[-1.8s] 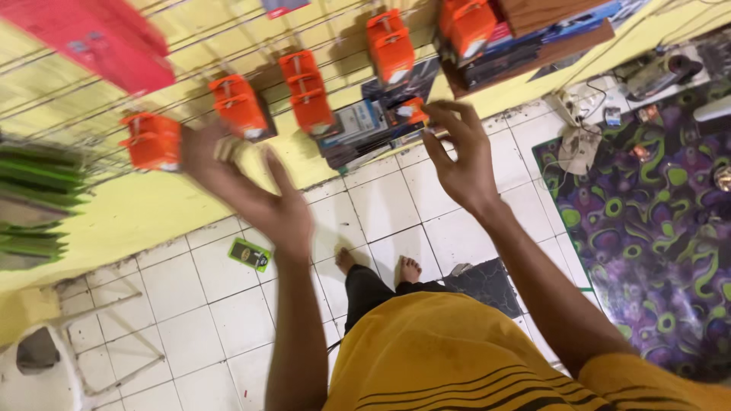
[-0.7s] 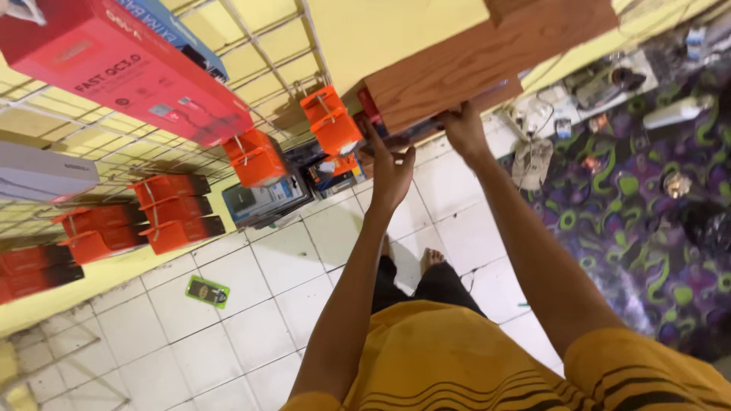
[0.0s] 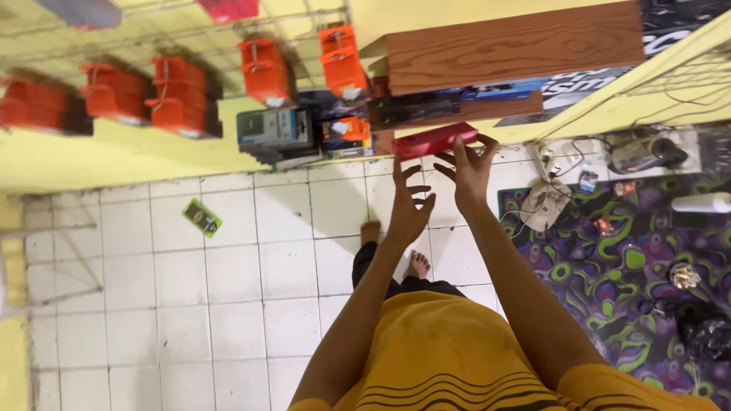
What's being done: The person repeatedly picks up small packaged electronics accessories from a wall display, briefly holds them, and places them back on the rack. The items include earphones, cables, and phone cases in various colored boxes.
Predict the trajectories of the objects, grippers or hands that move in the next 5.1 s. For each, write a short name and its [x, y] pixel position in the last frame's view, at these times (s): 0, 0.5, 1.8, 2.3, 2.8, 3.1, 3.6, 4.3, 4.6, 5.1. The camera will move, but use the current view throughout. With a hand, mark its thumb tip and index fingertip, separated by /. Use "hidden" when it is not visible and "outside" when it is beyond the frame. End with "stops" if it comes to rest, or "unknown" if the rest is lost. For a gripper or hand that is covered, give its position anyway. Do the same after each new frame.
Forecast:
red cable box: [435, 140] [366, 196] hidden hidden hidden hidden hidden hidden hidden hidden
red cable box: hidden [410, 80] [410, 80] [410, 80] [410, 80] [410, 80] [410, 80] [457, 94] [458, 141] [301, 161]
left hand: [433, 200]/[396, 158] [346, 207]/[344, 186] unknown
right hand: [457, 144]/[474, 139] [391, 183]/[398, 140] unknown

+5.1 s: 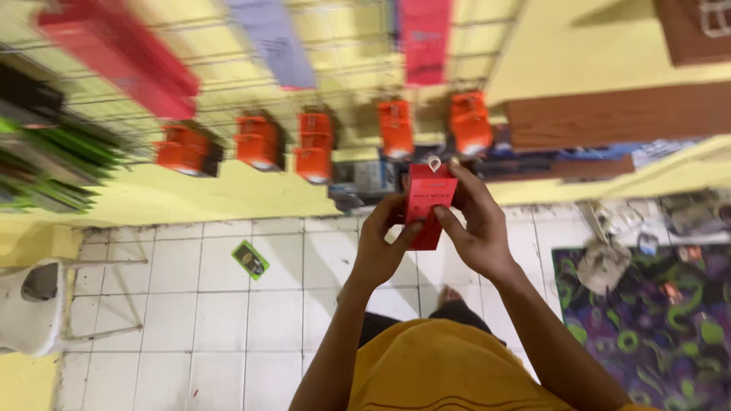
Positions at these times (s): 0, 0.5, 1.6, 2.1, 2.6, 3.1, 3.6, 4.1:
red cable box: [428, 205] [135, 136] outside outside hidden hidden hidden hidden
left hand: [418, 226]/[412, 200] [155, 157]/[103, 92] outside outside unknown
right hand: [438, 212]/[452, 168] [205, 174]/[169, 83] outside outside unknown

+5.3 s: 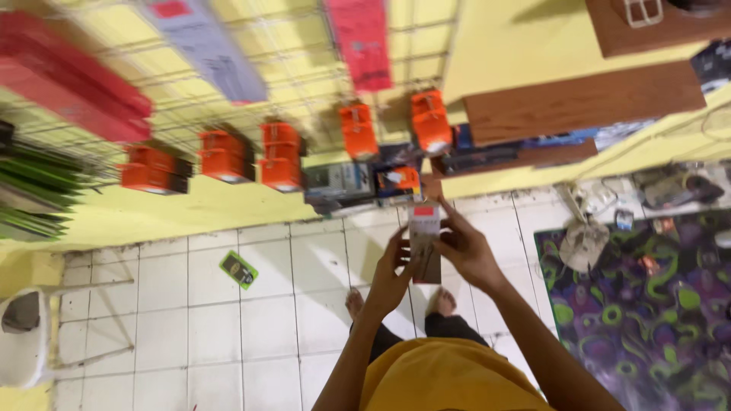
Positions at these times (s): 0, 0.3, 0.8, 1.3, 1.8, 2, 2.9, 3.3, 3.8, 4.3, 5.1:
grey cable box: [425, 242] [343, 254] outside hidden hidden hidden hidden hidden hidden hidden hidden
blue cable box: hidden hidden hidden hidden hidden hidden hidden hidden [474, 130] [474, 166] [474, 221]
left hand: [416, 259]/[406, 229] [362, 256]/[353, 220] [208, 166]/[103, 17] unknown
right hand: [439, 243]/[446, 198] [378, 245]/[381, 199] [299, 146]/outside unknown

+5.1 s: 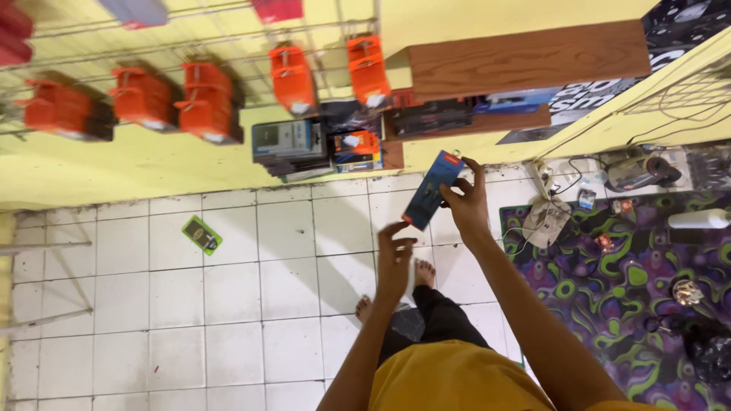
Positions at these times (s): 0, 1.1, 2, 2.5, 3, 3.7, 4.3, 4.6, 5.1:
blue cable box: [433, 190] outside hidden hidden hidden hidden hidden hidden hidden

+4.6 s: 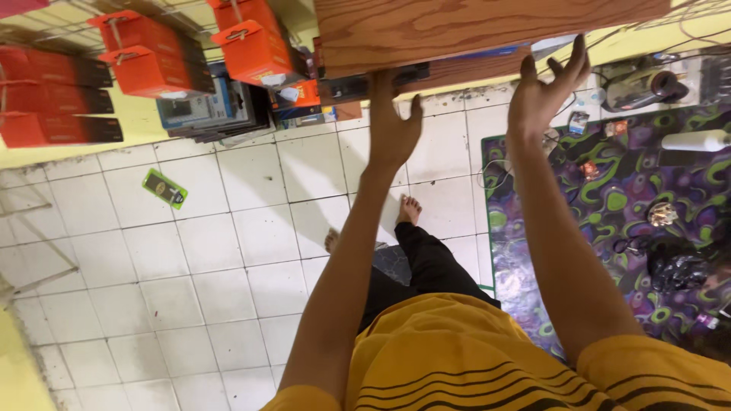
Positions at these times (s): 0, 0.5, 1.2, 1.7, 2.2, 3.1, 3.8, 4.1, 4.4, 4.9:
black cable box: hidden hidden [491, 151] [318, 247] [152, 260] outside outside stops
left hand: [413, 99]/[390, 63] [453, 87]/[429, 47] [436, 209]/[431, 170] [303, 265]/[298, 236] [108, 293]/[65, 247] outside [74, 216]/[46, 194] [246, 270]/[251, 263] [326, 276]/[327, 273] [412, 223]/[406, 188]
right hand: [520, 63]/[571, 35] [508, 58]/[550, 24] [502, 153]/[557, 126] [308, 268]/[323, 227] [129, 282]/[106, 232] outside [133, 199]/[110, 164] [275, 274]/[278, 252] [345, 297]/[354, 276] [461, 227]/[477, 202]

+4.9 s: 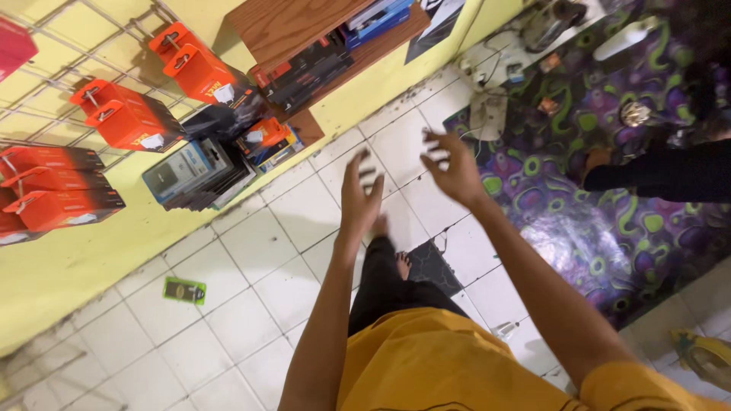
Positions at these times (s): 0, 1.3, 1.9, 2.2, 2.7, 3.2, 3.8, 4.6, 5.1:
black cable box with red corner: hidden [401, 29] [398, 153] [347, 199] [211, 252] outside hidden hidden hidden
left hand: [381, 173]/[363, 145] [416, 106]/[377, 62] [388, 166]/[373, 141] [343, 213]/[325, 190] [207, 272]/[179, 251] outside unknown
right hand: [421, 155]/[423, 128] [416, 36]/outside [410, 152]/[415, 90] [360, 201]/[347, 157] [237, 260]/[220, 231] outside unknown

